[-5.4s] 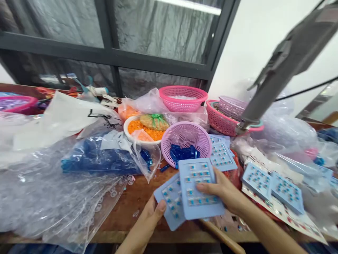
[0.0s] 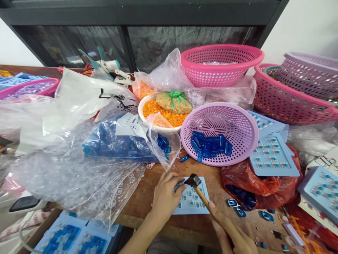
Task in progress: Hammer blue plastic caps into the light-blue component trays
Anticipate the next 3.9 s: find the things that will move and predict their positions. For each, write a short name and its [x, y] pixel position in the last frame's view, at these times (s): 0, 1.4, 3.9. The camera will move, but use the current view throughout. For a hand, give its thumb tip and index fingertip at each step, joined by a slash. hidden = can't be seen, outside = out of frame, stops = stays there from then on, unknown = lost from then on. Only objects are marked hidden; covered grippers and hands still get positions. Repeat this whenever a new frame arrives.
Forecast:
left hand: [182, 185]/[185, 179] [178, 182]/[182, 177] [175, 183]/[182, 179]

